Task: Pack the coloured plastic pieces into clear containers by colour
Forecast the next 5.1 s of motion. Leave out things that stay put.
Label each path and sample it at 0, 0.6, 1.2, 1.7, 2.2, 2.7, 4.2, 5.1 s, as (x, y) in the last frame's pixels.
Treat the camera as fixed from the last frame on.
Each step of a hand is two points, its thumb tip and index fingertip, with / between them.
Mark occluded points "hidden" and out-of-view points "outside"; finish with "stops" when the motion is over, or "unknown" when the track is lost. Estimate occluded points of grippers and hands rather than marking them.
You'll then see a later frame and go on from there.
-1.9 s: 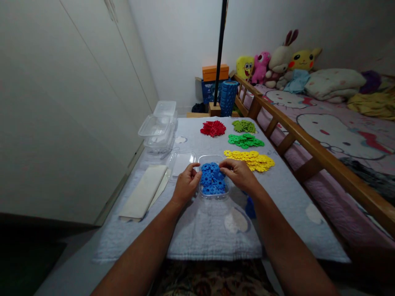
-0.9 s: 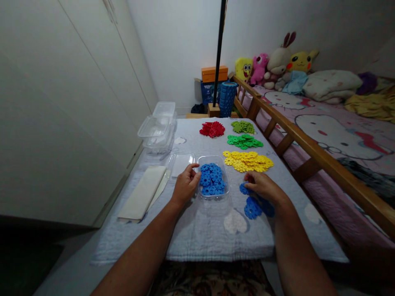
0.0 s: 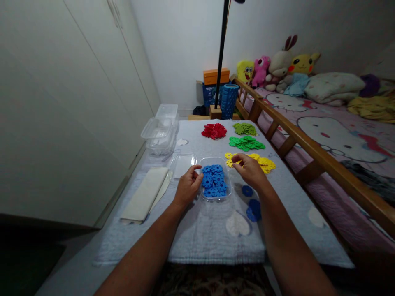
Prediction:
small bunch of blue plastic pieces: (254, 210) (254, 210) (254, 210) (254, 210) (263, 210) (250, 191) stops
blue plastic snowflake piece: (248, 191) (247, 190) (220, 185) hidden hidden hidden hidden hidden
right hand: (233, 164)/(231, 163) (249, 191)/(250, 189) (224, 181)/(220, 182) (261, 192)/(259, 189) (246, 209)/(249, 191) (237, 191)/(236, 184) (242, 170)/(240, 171) (235, 177)/(236, 178)

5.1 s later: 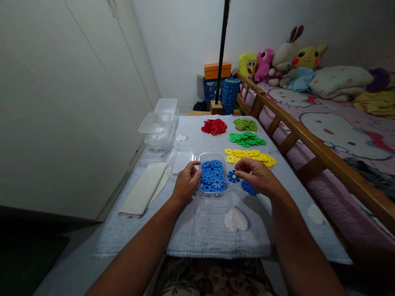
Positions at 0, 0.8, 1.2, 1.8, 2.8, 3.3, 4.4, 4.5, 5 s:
blue plastic snowflake piece: hidden (257, 185) (257, 188) (219, 184) hidden hidden hidden hidden hidden
blue plastic snowflake piece: hidden hidden hidden hidden hidden hidden (249, 187) (249, 186) (220, 171)
right hand: (234, 173)/(235, 174) (257, 187)/(254, 182) (260, 188)/(261, 187) (226, 178)/(223, 179) (248, 185)/(245, 182) (246, 182)/(245, 182) (248, 190)/(248, 186) (248, 188)/(249, 186) (222, 168)/(219, 168)

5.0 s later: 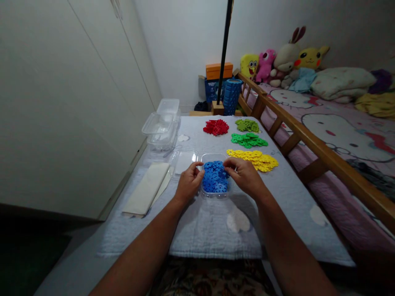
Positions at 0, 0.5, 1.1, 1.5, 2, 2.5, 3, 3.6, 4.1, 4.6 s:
left hand: (204, 171)/(205, 166) (201, 168)/(202, 163) (196, 175)/(193, 170) (194, 175)/(193, 175) (193, 175)/(193, 177) (193, 171)/(194, 174) (194, 171)/(192, 166) (193, 173)/(193, 174) (190, 168)/(191, 171) (188, 166)/(189, 168)
right hand: (225, 169)/(222, 169) (232, 163)/(229, 163) (232, 165)/(230, 168) (231, 166)/(230, 168) (231, 166)/(229, 169) stops

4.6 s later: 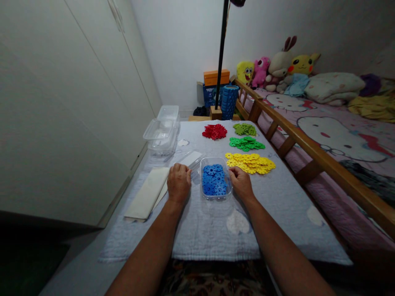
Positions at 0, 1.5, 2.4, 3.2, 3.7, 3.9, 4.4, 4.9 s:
clear lid with white label: (188, 162) (214, 165) (215, 175) stops
left hand: (188, 170)/(189, 172) (200, 172)/(195, 177) (205, 182)/(197, 188) (206, 182)/(200, 189) (207, 181)/(200, 188) (206, 181)/(200, 187) (211, 183)/(202, 187) (212, 188)/(202, 186)
right hand: (228, 171)/(226, 174) (226, 174)/(226, 163) (230, 179)/(226, 167) (225, 179)/(226, 171) (225, 176)/(226, 172) (224, 179)/(227, 171) stops

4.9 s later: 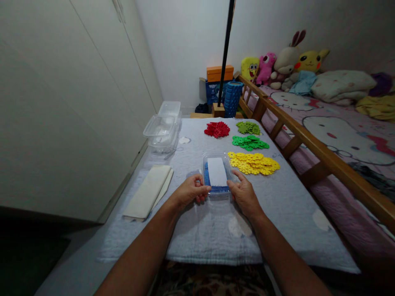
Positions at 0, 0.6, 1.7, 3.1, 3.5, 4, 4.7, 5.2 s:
clear container of blue pieces: (217, 177) (217, 177) (221, 176) (303, 178) (304, 179) (310, 185) (310, 188) (310, 188)
clear lid with white label: (217, 172) (217, 172) (221, 172) (304, 173) (306, 174) (313, 181) stops
right hand: (226, 181)/(229, 171) (226, 180)/(229, 171) (235, 182)/(240, 185) (319, 189)/(331, 190) (299, 185)/(297, 187) (312, 198)/(311, 200) (311, 196)/(309, 195) (311, 200)/(308, 199)

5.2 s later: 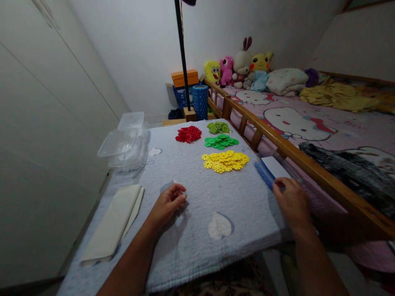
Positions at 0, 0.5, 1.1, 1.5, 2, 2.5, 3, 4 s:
left hand: (189, 196)/(184, 193) (188, 195)/(184, 193) (189, 196)/(184, 193) (189, 195)/(185, 193) (190, 199)/(187, 197) (187, 179)/(184, 177) (137, 151)/(138, 157) (122, 153)/(122, 158)
right hand: (275, 184)/(273, 183) (276, 186)/(275, 186) (236, 166)/(237, 162) (225, 156)/(230, 152) (223, 160)/(227, 156) (211, 162)/(216, 155) (202, 164)/(205, 155) (201, 176)/(201, 166)

